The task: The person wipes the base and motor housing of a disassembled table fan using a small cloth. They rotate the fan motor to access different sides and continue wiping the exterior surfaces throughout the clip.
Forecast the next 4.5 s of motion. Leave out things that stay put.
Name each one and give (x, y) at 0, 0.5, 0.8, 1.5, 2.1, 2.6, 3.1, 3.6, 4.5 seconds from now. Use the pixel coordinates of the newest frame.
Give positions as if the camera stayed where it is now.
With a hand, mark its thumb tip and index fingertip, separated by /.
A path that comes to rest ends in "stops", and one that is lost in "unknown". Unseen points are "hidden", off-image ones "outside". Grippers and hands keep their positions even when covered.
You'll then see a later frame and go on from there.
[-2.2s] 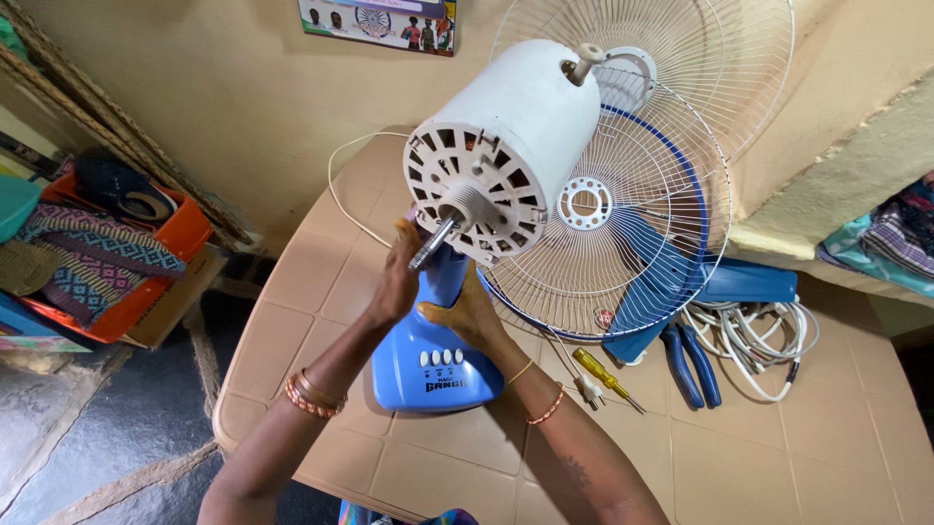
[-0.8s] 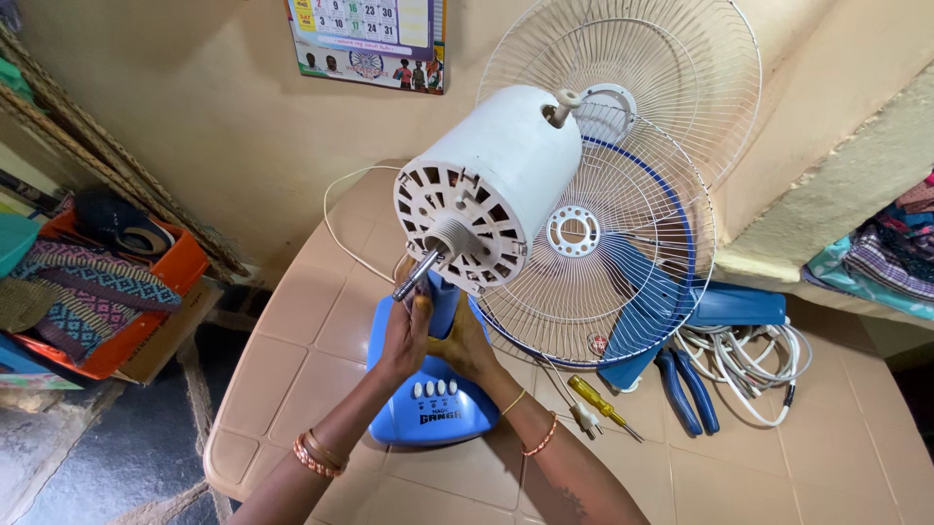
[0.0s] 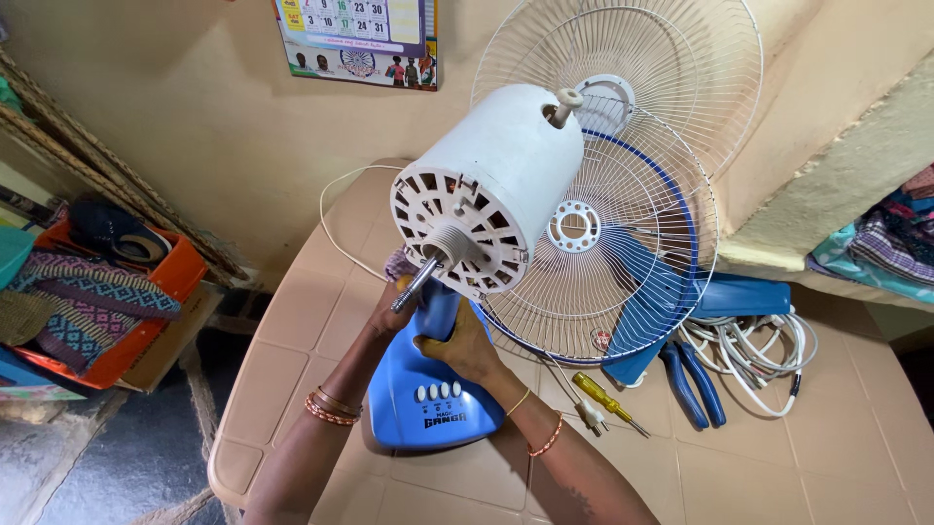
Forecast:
purple checkered cloth: (397, 265) (390, 246) (388, 227) (413, 323) (503, 361) (524, 185) (547, 173) (524, 231) (545, 208)
left hand: (422, 274)/(431, 245) (423, 264)/(420, 230) (429, 248)/(420, 217) (425, 336)/(406, 295) (471, 402)/(445, 330) (413, 149)/(478, 124) (486, 153)/(515, 155) (495, 154)/(521, 164) (490, 162)/(518, 158)
right hand: (416, 343)/(435, 288) (418, 348)/(438, 282) (420, 345)/(434, 288) (418, 343)/(452, 276) (523, 354)/(527, 305) (549, 222)/(527, 159) (570, 196)/(551, 156) (504, 260)/(505, 255) (532, 245)/(535, 239)

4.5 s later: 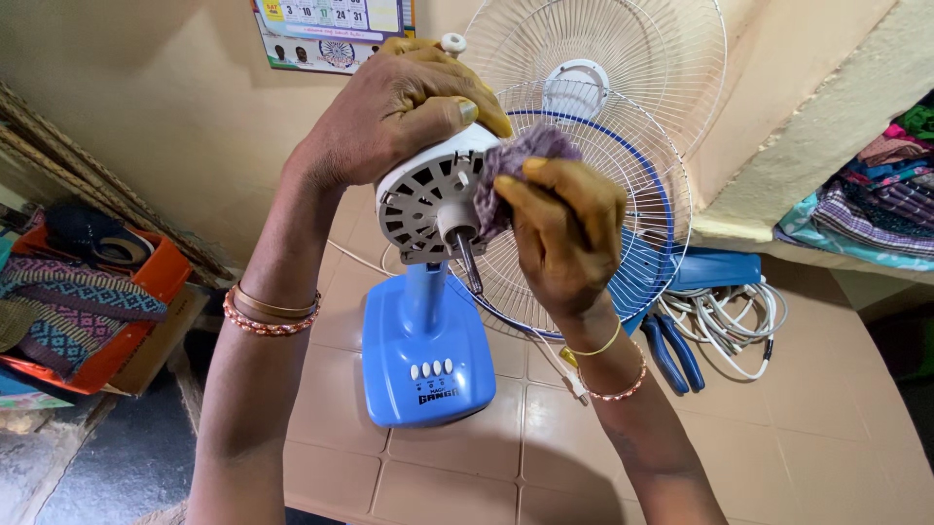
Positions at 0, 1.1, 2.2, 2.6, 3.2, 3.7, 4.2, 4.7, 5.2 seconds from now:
purple checkered cloth: (518, 163) (480, 249) (534, 250) (445, 255) (425, 261) (596, 305) (485, 212) (498, 217) (417, 310)
blue table fan with white motor housing: (441, 222) (450, 215) (451, 214) (453, 205) (450, 207) stops
left hand: (465, 118)/(492, 118) (453, 182)/(460, 99) (455, 171)/(462, 102) (456, 164)/(462, 98) (450, 166)/(457, 102) (438, 153)/(460, 100) (439, 152)/(463, 103) (413, 173)/(416, 94) (423, 333)/(415, 305)
right hand: (508, 201)/(509, 191) (475, 278)/(482, 271) (539, 284)/(523, 274) (502, 288)/(457, 261) (445, 268)/(445, 246) (522, 293)/(566, 263) (484, 239)/(495, 190) (486, 255)/(497, 222) (455, 371)/(451, 341)

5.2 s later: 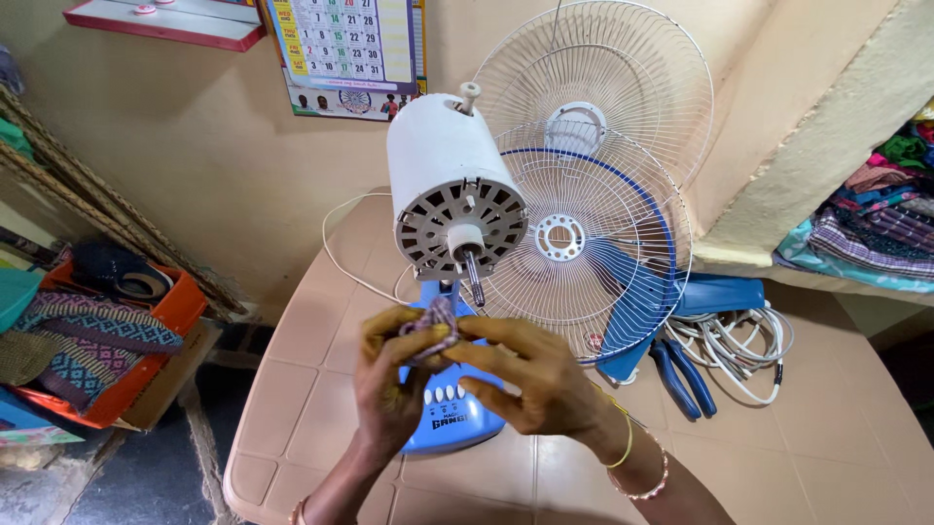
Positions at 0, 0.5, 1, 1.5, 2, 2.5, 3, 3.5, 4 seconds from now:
purple checkered cloth: (432, 330) (441, 198) (362, 235) (408, 264) (401, 267) (428, 302) (483, 308) (400, 279) (409, 283)
left hand: (437, 352)/(429, 325) (441, 247)/(437, 201) (375, 262)/(341, 255) (422, 285)/(405, 260) (416, 283)/(402, 256) (443, 314)/(431, 290) (482, 331)/(483, 314) (410, 297)/(403, 289) (422, 293)/(405, 283)
right hand: (468, 385)/(464, 356) (477, 177)/(438, 155) (471, 181)/(432, 167) (465, 179)/(429, 168) (458, 179)/(428, 168) (455, 176)/(427, 166) (453, 176)/(425, 164) (452, 180)/(424, 168) (453, 184)/(425, 170)

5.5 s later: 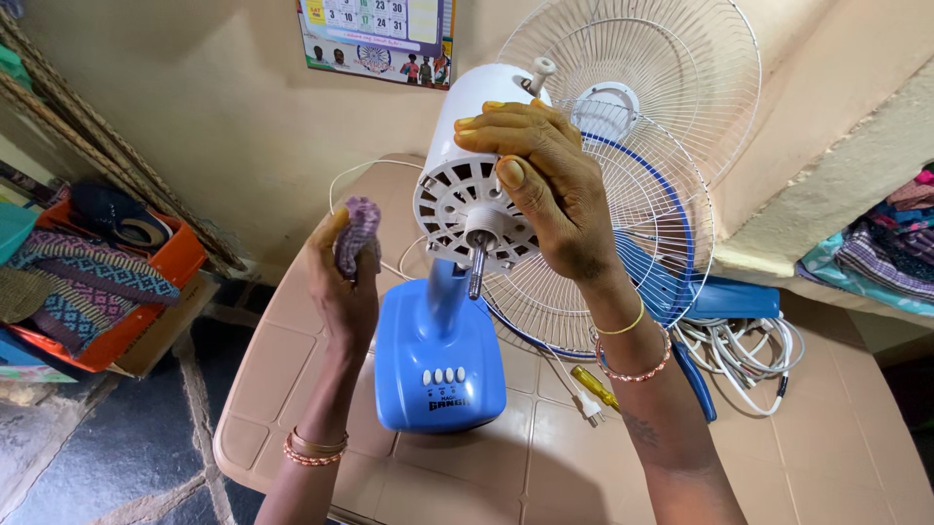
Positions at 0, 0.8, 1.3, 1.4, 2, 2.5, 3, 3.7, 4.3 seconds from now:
purple checkered cloth: (356, 233) (433, 161) (368, 129) (409, 92) (351, 116) (389, 124) (416, 224) (409, 202) (398, 191)
left hand: (369, 241)/(351, 210) (425, 204)/(417, 163) (376, 154)/(354, 113) (416, 125)/(381, 70) (361, 142)/(341, 111) (388, 143)/(387, 105) (425, 241)/(414, 226) (410, 214)/(405, 190) (399, 202)/(391, 168)
right hand: (502, 163)/(469, 143) (528, 164)/(480, 137) (534, 168)/(483, 150) (536, 170)/(487, 146) (557, 163)/(501, 157) (557, 168)/(501, 154) (558, 165)/(505, 154) (548, 165)/(499, 154) (546, 165)/(500, 153)

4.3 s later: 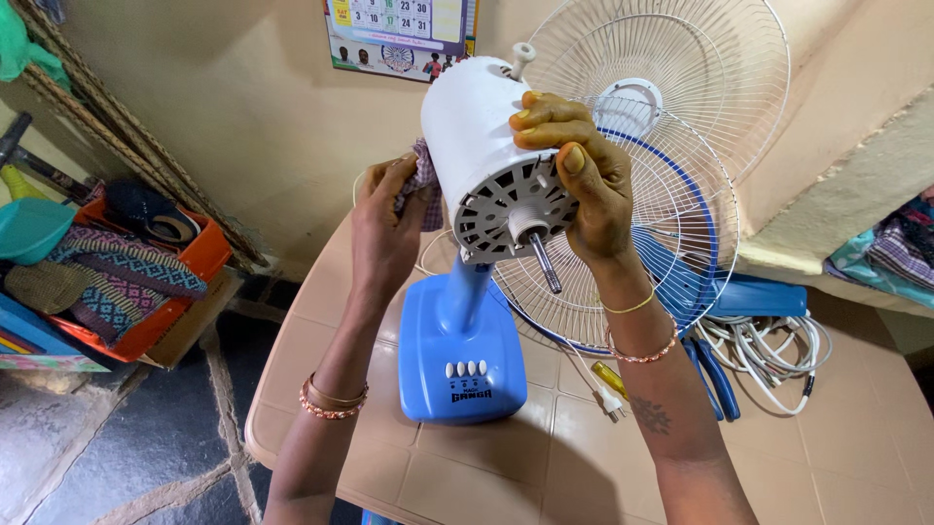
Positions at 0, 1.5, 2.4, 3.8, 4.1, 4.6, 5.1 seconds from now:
purple checkered cloth: (422, 181) (482, 319) hidden (565, 229) (580, 195) (553, 137) (531, 63)
left hand: (423, 191)/(415, 158) (481, 339)/(479, 312) (586, 171)/(585, 138) (555, 190)/(560, 148) (561, 193)/(550, 117) (555, 189)/(513, 98) (562, 182)/outside
right hand: (570, 150)/(524, 139) (603, 205)/(620, 146) (546, 194)/(539, 169) (552, 232)/(567, 199) (583, 225)/(599, 193) (589, 169)/(572, 122) (555, 87)/(532, 50)

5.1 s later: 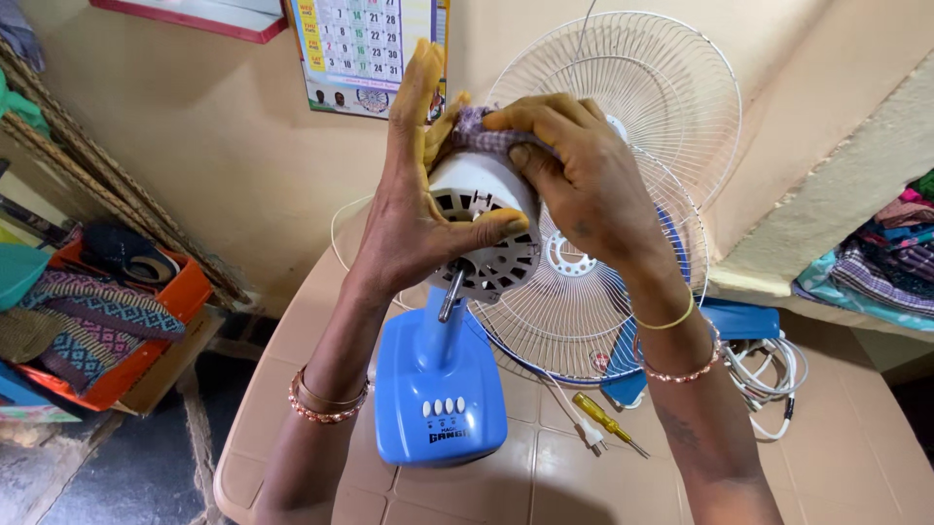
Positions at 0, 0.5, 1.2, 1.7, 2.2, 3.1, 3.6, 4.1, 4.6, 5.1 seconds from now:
purple checkered cloth: (485, 131) (534, 240) (521, 169) (427, 157) (522, 135) (539, 263) (537, 331) (468, 282) (490, 327) (531, 289)
left hand: (520, 231)/(419, 72) (513, 239)/(453, 88) (509, 235)/(479, 173) (515, 241)/(417, 103) (515, 253)/(521, 197) (513, 231)/(508, 179) (518, 240)/(510, 175) (493, 198)/(512, 177) (488, 198)/(502, 175) (501, 199)/(511, 177)
right hand: (507, 151)/(484, 121) (546, 274)/(549, 255) (546, 204)/(526, 181) (444, 151)/(424, 153) (515, 135)/(487, 123) (538, 222)/(527, 202) (559, 334)/(544, 302) (481, 339)/(461, 307) (502, 336)/(492, 316) (480, 299)/(492, 279)

